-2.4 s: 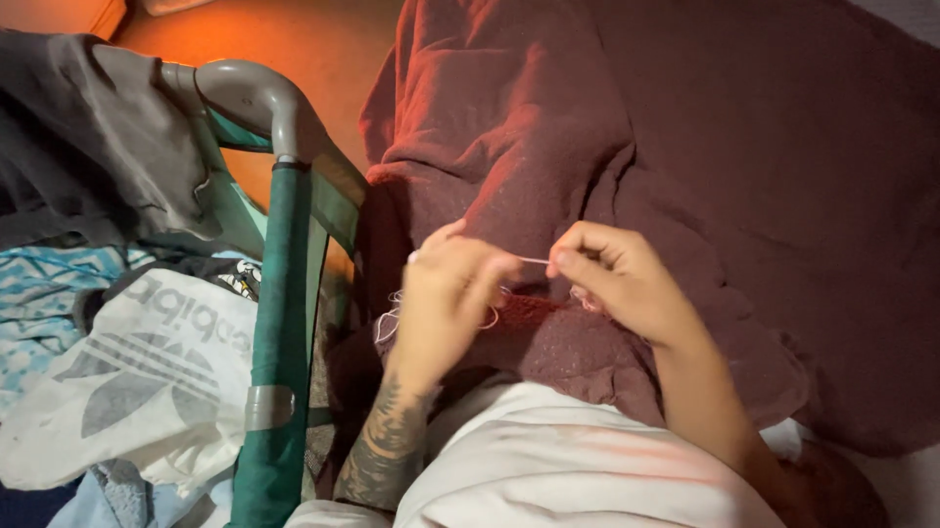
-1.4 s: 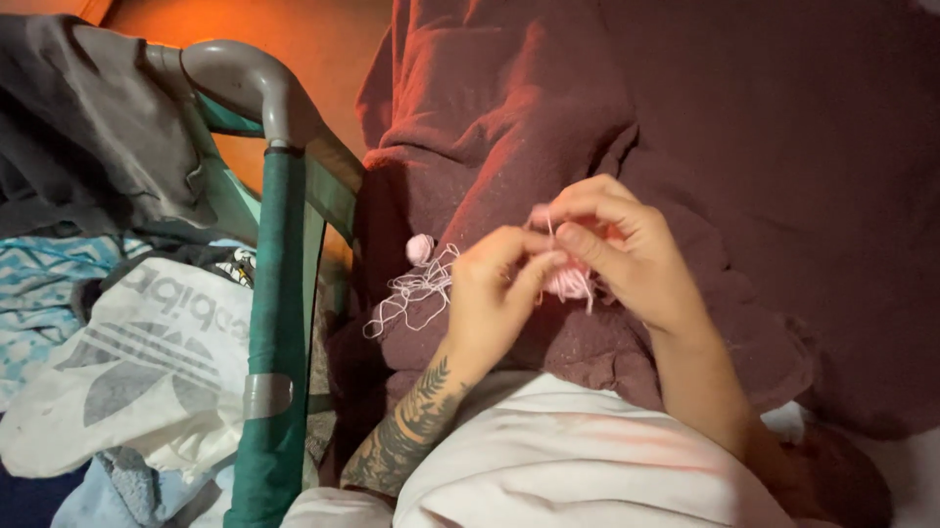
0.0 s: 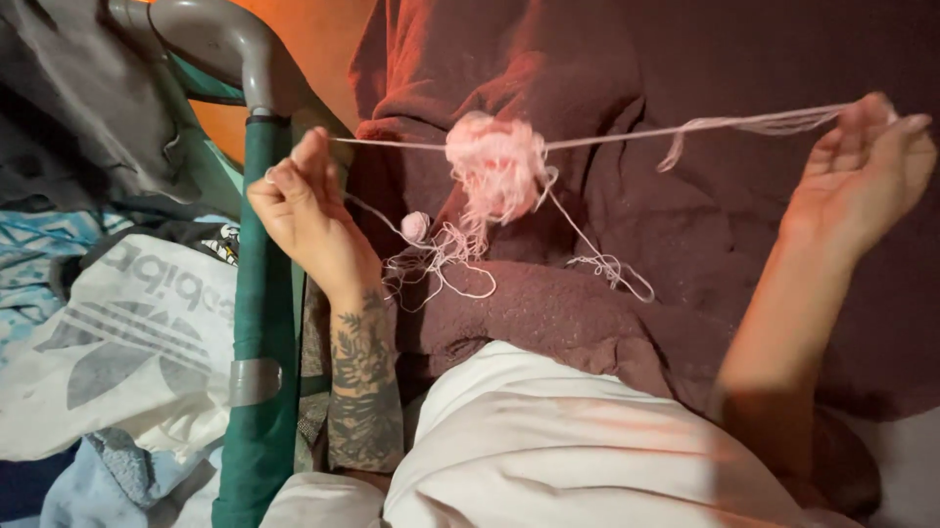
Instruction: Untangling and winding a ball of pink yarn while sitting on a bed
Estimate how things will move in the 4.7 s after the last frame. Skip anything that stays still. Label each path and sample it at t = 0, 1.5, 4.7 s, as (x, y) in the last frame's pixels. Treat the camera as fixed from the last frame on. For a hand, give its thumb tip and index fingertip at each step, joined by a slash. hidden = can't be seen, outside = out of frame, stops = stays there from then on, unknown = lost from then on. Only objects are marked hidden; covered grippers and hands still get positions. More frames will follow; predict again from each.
tangled bundle of pink yarn: (495, 169) (587, 264) (694, 368)
left hand: (277, 174)/(292, 180) (624, 249)/(613, 247) (233, 162)/(201, 164)
right hand: (923, 116)/(887, 108) (627, 216)/(626, 233) outside

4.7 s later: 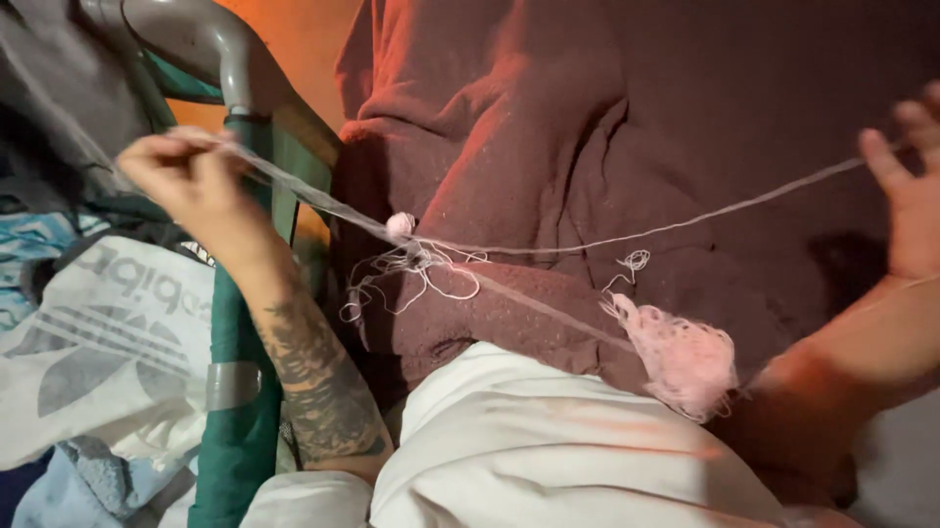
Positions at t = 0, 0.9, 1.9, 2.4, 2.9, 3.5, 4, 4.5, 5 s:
tangled bundle of pink yarn: (681, 361) (662, 345) (667, 328) (633, 264) (569, 247) (596, 222) (743, 185) (750, 197) (639, 248)
left hand: (219, 156)/(185, 157) (617, 317)/(609, 314) (489, 161)/(489, 149) (290, 136)/(278, 122) (547, 215)/(553, 204) (433, 154)/(462, 187) (208, 165)/(242, 167) (320, 136)/(294, 124) (582, 255)/(592, 247)
right hand: (937, 143)/(939, 92) (788, 57)/(811, 7) (623, 309)/(622, 294) (638, 240)/(607, 194) (599, 197)/(561, 167) (671, 150)/(613, 142) (822, 113)/(780, 136) (817, 105)/(763, 138) (707, 142)/(660, 183)

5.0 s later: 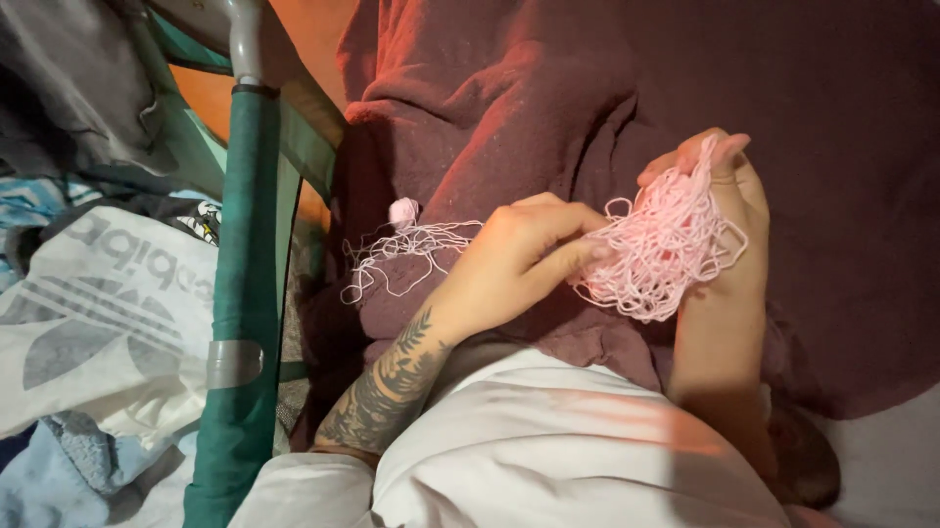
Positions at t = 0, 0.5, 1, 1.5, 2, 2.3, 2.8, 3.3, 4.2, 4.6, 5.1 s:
tangled bundle of pink yarn: (661, 242) (667, 252) (641, 270) (732, 246) (851, 247) (767, 251) (656, 283) (751, 254) (800, 195) (690, 212) (481, 137)
left hand: (606, 246)/(614, 238) (556, 202)/(562, 221) (606, 249)/(611, 237) (369, 122)/(386, 119) (294, 117)/(300, 120) (472, 150)/(436, 99) (625, 248)/(625, 243) (377, 122)/(394, 112) (328, 109)/(298, 99) (621, 250)/(627, 163) (437, 115)/(445, 104)
right hand: (738, 137)/(683, 178) (753, 140)/(699, 180) (699, 165)/(655, 200) (812, 200)/(815, 149) outside (873, 159)/(892, 149) (720, 178)/(668, 211) (926, 169)/(784, 143) (891, 172)/(904, 146) (763, 212)/(779, 165) (681, 143)/(602, 143)

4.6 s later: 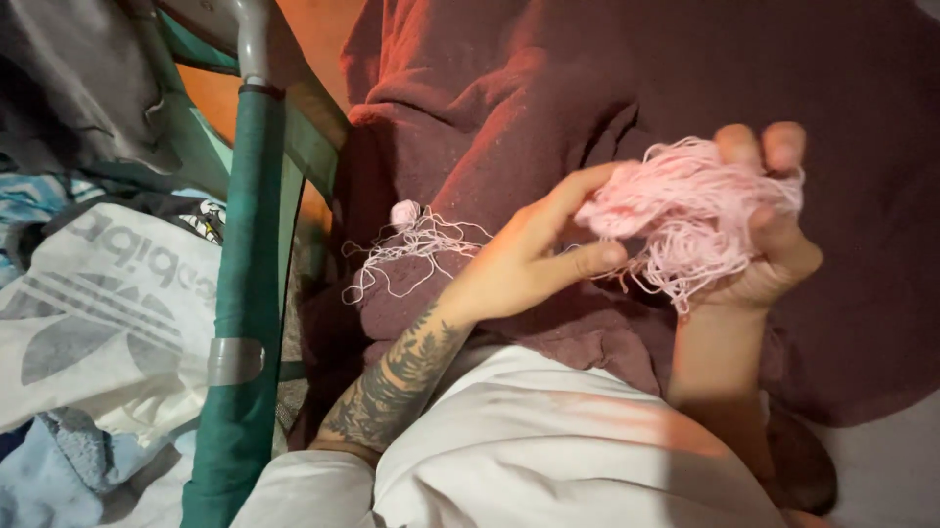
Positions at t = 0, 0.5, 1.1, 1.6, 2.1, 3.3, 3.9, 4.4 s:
tangled bundle of pink yarn: (690, 217) (485, 140) (292, 62) (321, 36) (417, 33) (442, 138) (429, 137) (436, 140)
left hand: (622, 254)/(629, 168) (442, 118)/(450, 108) (225, 91)/(187, 44) unknown
right hand: (763, 219)/(779, 173) (682, 150)/(604, 149) (707, 175)/(705, 177) (912, 176)/(925, 171) unknown

